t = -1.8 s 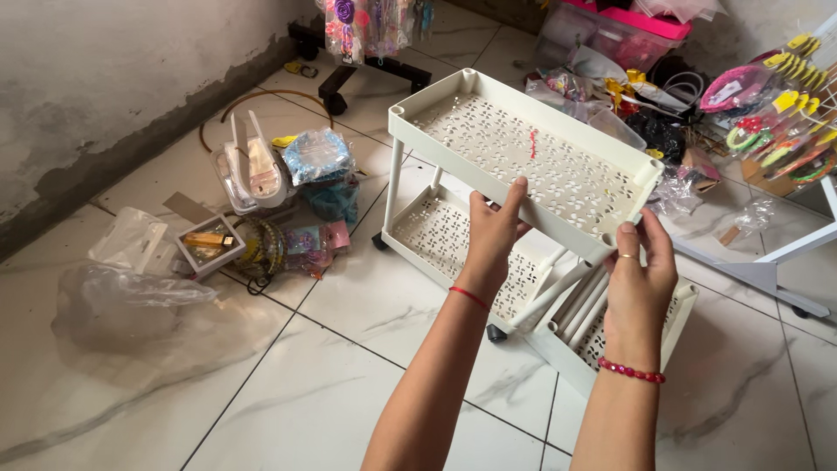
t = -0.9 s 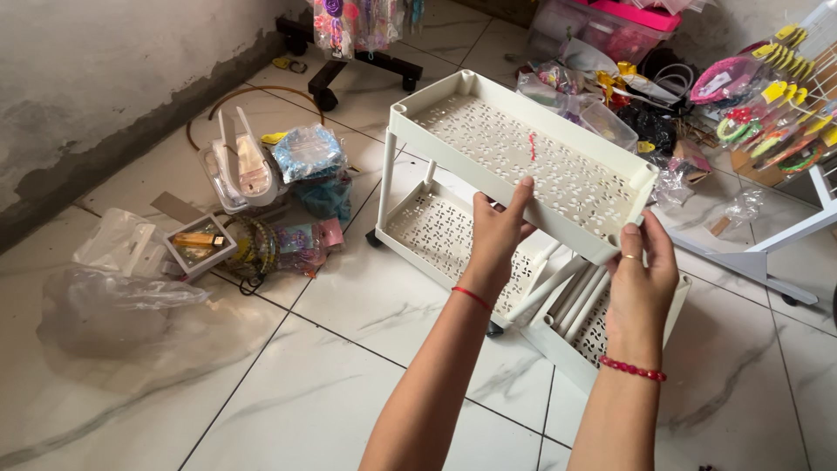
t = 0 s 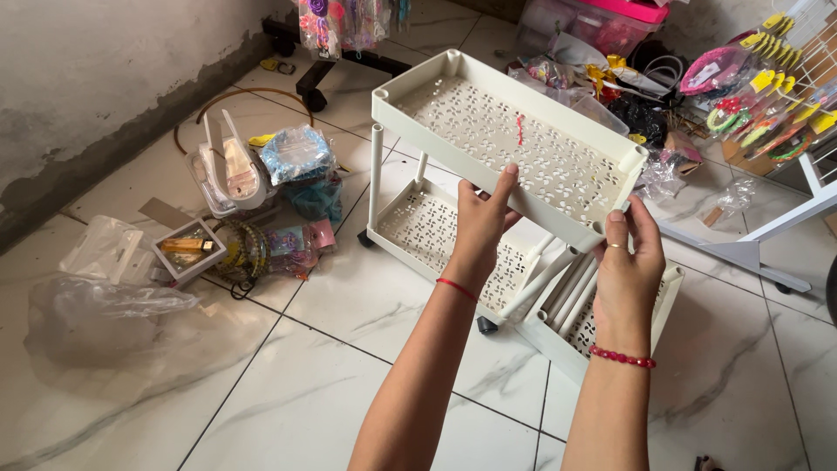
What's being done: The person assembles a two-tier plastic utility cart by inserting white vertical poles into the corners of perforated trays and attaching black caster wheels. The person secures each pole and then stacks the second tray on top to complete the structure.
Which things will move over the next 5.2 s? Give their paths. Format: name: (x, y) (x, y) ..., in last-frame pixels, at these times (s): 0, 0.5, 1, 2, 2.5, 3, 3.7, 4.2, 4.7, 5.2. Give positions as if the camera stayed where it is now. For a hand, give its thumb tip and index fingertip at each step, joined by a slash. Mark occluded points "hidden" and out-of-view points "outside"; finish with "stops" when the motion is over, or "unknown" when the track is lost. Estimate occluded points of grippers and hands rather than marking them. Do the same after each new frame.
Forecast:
left hand: (512, 168)/(498, 177) (508, 175)/(495, 184) (505, 176)/(493, 180) (508, 180)/(495, 183) (508, 181)/(496, 187) (509, 183)/(497, 188) (507, 185)/(495, 191) (505, 186)/(493, 191) (508, 186)/(496, 191) (395, 176)/(376, 166)
right hand: (616, 216)/(627, 197) (609, 218)/(620, 200) (613, 223)/(627, 209) (562, 254)/(562, 242) (561, 258)/(560, 246) (687, 155)/(660, 202) (626, 152)/(614, 203) (700, 126)/(665, 180) (628, 160)/(615, 207) (561, 178)/(547, 195)

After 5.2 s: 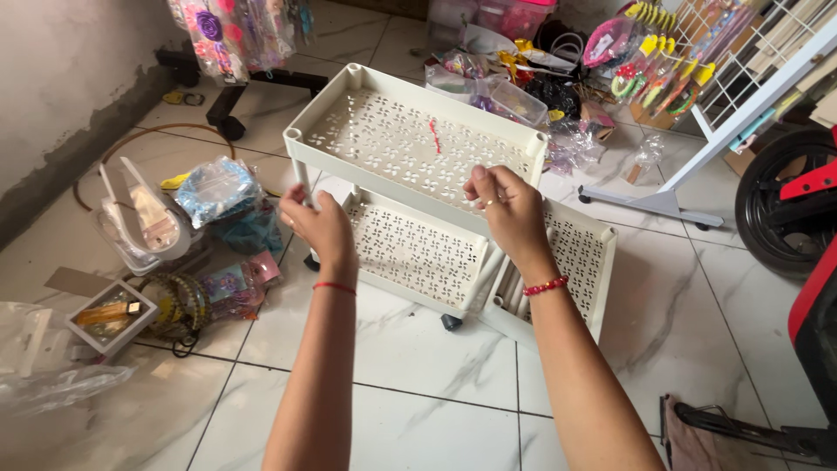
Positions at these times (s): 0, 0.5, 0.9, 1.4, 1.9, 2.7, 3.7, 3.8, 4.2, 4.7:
white perforated tray with red mark: (416, 144) (417, 143) (420, 141) (417, 142) (425, 143) (435, 153) (431, 150) stops
left hand: (321, 196)/(300, 189) (307, 161)/(307, 148) (310, 175)/(312, 165) (317, 191)/(322, 181) (342, 213)/(346, 201) (399, 244)/(401, 229) (372, 180)/(381, 207) stops
right hand: (477, 172)/(469, 190) (439, 219)/(447, 195) (463, 205)/(463, 197) (476, 199)/(470, 187) (496, 192)/(487, 170) (407, 226)/(401, 202) (397, 204)/(389, 199) (405, 155)/(399, 189) (391, 119)/(401, 173) (387, 122)/(401, 174)

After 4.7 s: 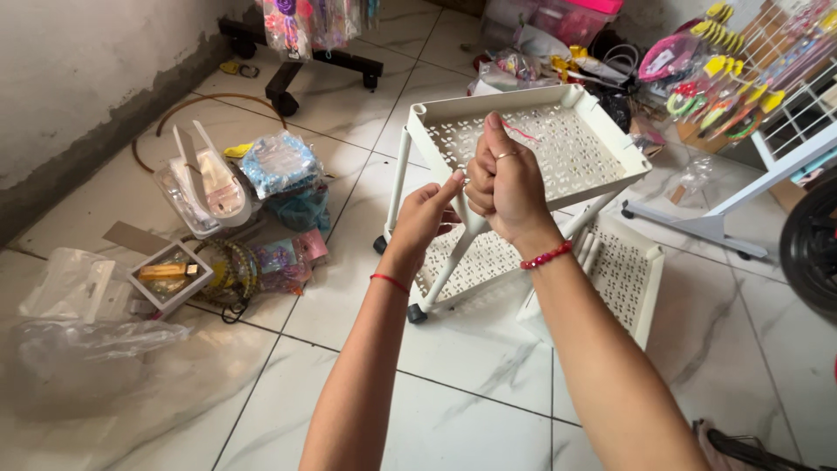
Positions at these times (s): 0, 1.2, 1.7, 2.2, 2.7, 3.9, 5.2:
white perforated tray with red mark: (527, 147) (526, 148) (528, 146) (517, 144) (513, 135) (538, 151) (520, 143)
white wheeled cart base with poles: (471, 253) (470, 251) (468, 248) (449, 245) (452, 240) (474, 255) (469, 252)
left hand: (459, 175)/(454, 205) (408, 164)/(400, 155) (409, 158)/(401, 124) (399, 145)/(398, 126) (396, 146)/(406, 145) (454, 207)/(464, 196) (477, 174)/(470, 203)
right hand: (496, 117)/(498, 169) (451, 215)/(465, 187) (458, 218)/(465, 191) (465, 224)/(472, 199) (493, 229)/(497, 205) (481, 218)/(484, 172) (507, 236)/(499, 201)

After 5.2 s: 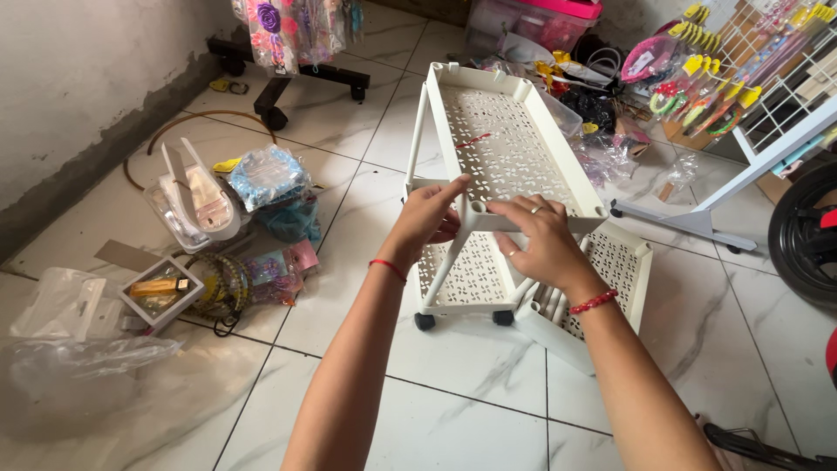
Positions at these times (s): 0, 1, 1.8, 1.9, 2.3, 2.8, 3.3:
white perforated tray with red mark: (505, 147) (498, 146) (509, 148) (511, 148) (508, 148) (506, 148) (473, 140)
white wheeled cart base with poles: (460, 255) (463, 257) (463, 257) (463, 257) (463, 257) (463, 257) (442, 248)
left hand: (464, 178)/(459, 207) (465, 184)/(461, 208) (464, 187)/(461, 207) (459, 189)/(464, 206) (457, 186)/(469, 207) (462, 188)/(455, 212) (458, 196)/(463, 208)
right hand: (497, 238)/(487, 204) (562, 66)/(553, 130) (488, 116)/(490, 162) (473, 133)/(483, 182) (458, 189)/(475, 191) (461, 223)/(469, 211) (465, 231)/(472, 216)

